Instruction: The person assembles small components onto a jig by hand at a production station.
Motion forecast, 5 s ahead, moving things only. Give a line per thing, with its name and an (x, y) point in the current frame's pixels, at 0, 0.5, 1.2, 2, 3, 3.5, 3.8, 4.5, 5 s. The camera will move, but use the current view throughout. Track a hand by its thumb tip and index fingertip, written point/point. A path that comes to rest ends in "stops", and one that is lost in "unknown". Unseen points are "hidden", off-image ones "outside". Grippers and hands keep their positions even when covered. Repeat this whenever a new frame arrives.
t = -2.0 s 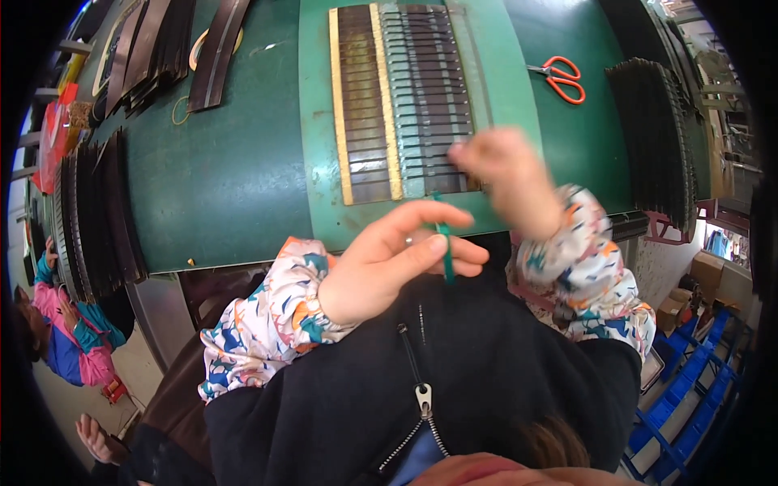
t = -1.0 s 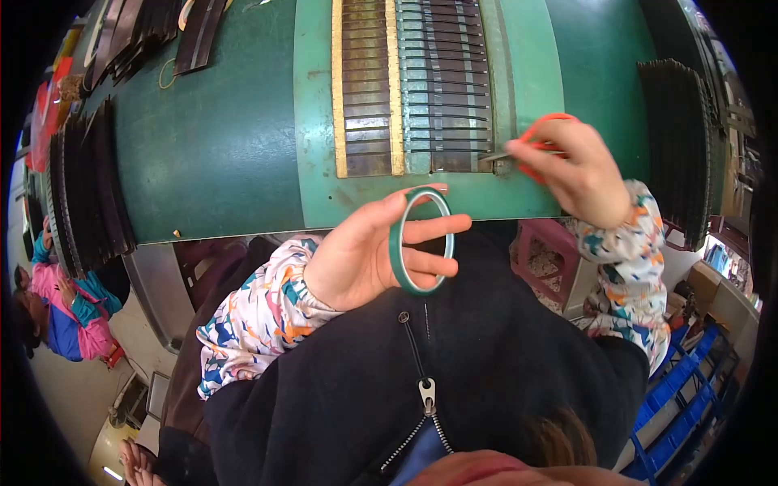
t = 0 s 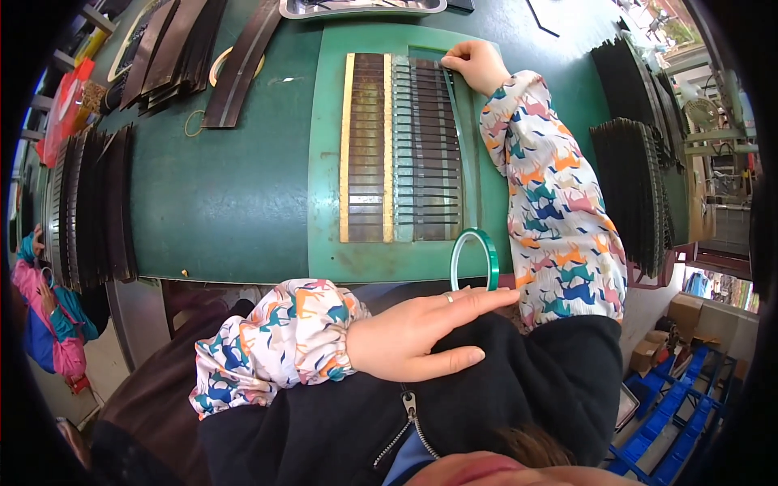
green tape roll: (474, 262) (474, 268) (471, 267) (474, 263) (470, 255) (469, 270) (466, 305) (466, 288) (441, 292)
left hand: (474, 359)/(511, 293) (480, 351)/(512, 286) (482, 345)/(513, 287) (486, 330)/(511, 288) (482, 311)/(506, 283) (479, 334)/(500, 304) (476, 371)/(501, 345) (475, 323)/(497, 306) (428, 249)/(455, 260)
right hand: (444, 60)/(450, 61) (453, 73)/(451, 57) (468, 106)/(447, 89) (470, 138)/(447, 117) (463, 179)/(455, 158) (459, 201)/(452, 179) (460, 212)/(454, 191) (462, 250)/(454, 224) (548, 214)/(541, 186)

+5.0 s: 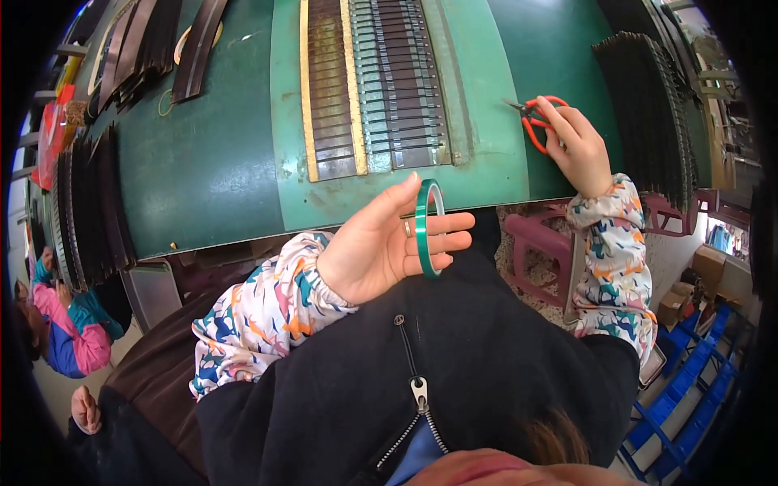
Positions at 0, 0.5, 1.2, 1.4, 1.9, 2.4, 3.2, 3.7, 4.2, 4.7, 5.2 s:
green tape roll: (429, 227) (414, 230) hidden hidden hidden hidden hidden hidden hidden hidden hidden
red-handled scissors: (536, 118) (468, 149) (515, 129) (527, 124) (552, 114) stops
brown strip with taped components: (411, 75) (411, 75) (427, 79) (424, 81) (504, 82) (664, 146) (660, 118) (666, 123) (670, 124) (651, 113) (639, 100)
stack of strips with components: (647, 115) (647, 115) (647, 115) (647, 115) (647, 115) (647, 115) (638, 109) (641, 108) (646, 111) (628, 103) (618, 97)
left hand: (404, 177)/(443, 189) (379, 171)/(425, 180) (215, 249)/(224, 253) (210, 247)/(212, 245) (334, 73)/(341, 54) (646, 41)/(636, 32) (633, 3)/(629, 27) outside/(634, 19) outside/(635, 25) outside/(611, 23) outside/(578, 1)
right hand: (553, 134)/(538, 100) (488, 162)/(459, 144) outside outside (634, 89)/(617, 80) (675, 241)/(673, 237) (692, 216)/(690, 199) (666, 188)/(682, 197) (676, 204)/(683, 200) (664, 213)/(667, 198) (633, 178)/(648, 176)

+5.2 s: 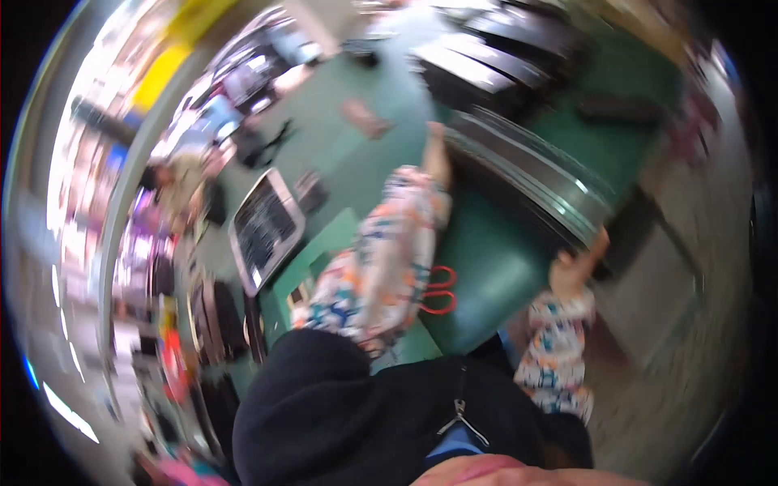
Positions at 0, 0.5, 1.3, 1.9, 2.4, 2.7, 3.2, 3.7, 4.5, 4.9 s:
red-handled scissors: (435, 290) (435, 290) (434, 270) (453, 249) (460, 246) (463, 245) (464, 247) (460, 247) (377, 302) (377, 302)
stack of strips with components: (520, 182) (482, 187) stops
brown strip with tape line: hidden hidden (195, 418) (195, 418) (195, 418) (196, 407) (192, 409) (188, 401) (268, 368) (351, 306)
left hand: (430, 128)/(445, 126) (415, 134)/(443, 134) (256, 420)/(255, 417) (221, 412)/(218, 413) (201, 422)/(198, 427) (204, 420)/(201, 430) (203, 420)/(199, 429) (197, 416)/(192, 424) (276, 410)/(267, 411) (274, 328)/(260, 318)
right hand: (574, 247)/(595, 220) (616, 284)/(642, 243) (438, 291)/(423, 272) (458, 249)/(460, 236) (462, 237)/(469, 231) (462, 236)/(468, 230) (462, 238)/(469, 230) (458, 237)/(465, 230) (270, 388)/(247, 387) (358, 312)/(345, 289)

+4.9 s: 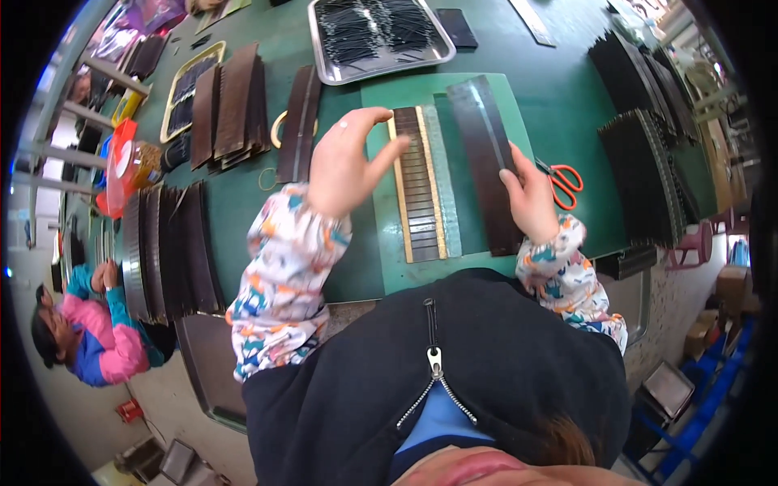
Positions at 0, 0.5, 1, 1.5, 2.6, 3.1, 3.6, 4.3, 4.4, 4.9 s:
brown strip with tape line: (489, 164) (467, 172) stops
bundle of black wire components: hidden hidden hidden (411, 40) (414, 39) (411, 40) (413, 42) (522, 123) (516, 122) (520, 90)
left hand: (402, 140)/(390, 115) (408, 128)/(406, 125) (417, 134)/(416, 129) stops
right hand: (495, 175)/(497, 144) (478, 116)/(477, 110) (420, 66)/(426, 58) (412, 32)/(410, 15) (417, 32)/(414, 23) (411, 33)/(409, 22) (403, 14)/(408, 13) (513, 119)/(509, 122) (508, 118)/(503, 121) (512, 89)/(509, 92)

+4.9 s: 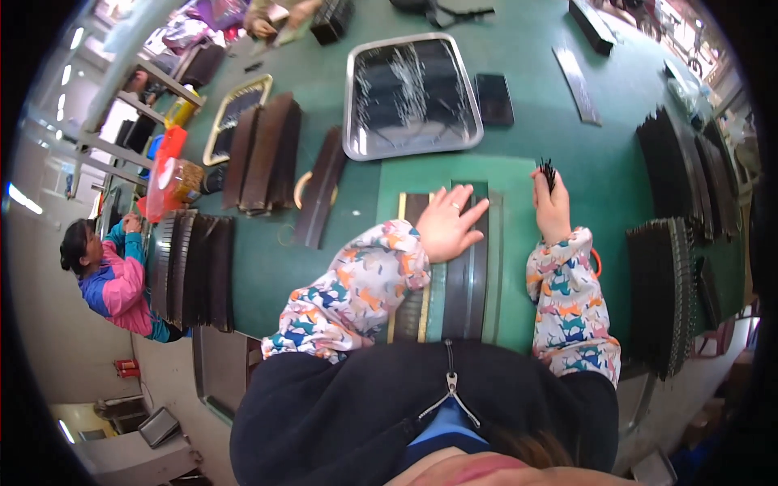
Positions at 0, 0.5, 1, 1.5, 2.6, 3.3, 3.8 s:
bundle of black wire components: (548, 175) (498, 228) (495, 199) (486, 197) (488, 205) stops
single black wire component: hidden (477, 220) (459, 206) stops
left hand: (478, 237)/(483, 202) (471, 223)/(475, 219) (442, 240)/(445, 225) (438, 232)/(439, 214) (438, 222)/(439, 219) (433, 234)/(432, 227) (435, 235)/(440, 214)
right hand: (538, 175)/(535, 177) (481, 230)/(486, 229) (479, 204)/(487, 208) (471, 204)/(481, 205) (469, 214)/(472, 212) (472, 209)/(480, 212) (475, 209)/(486, 213)

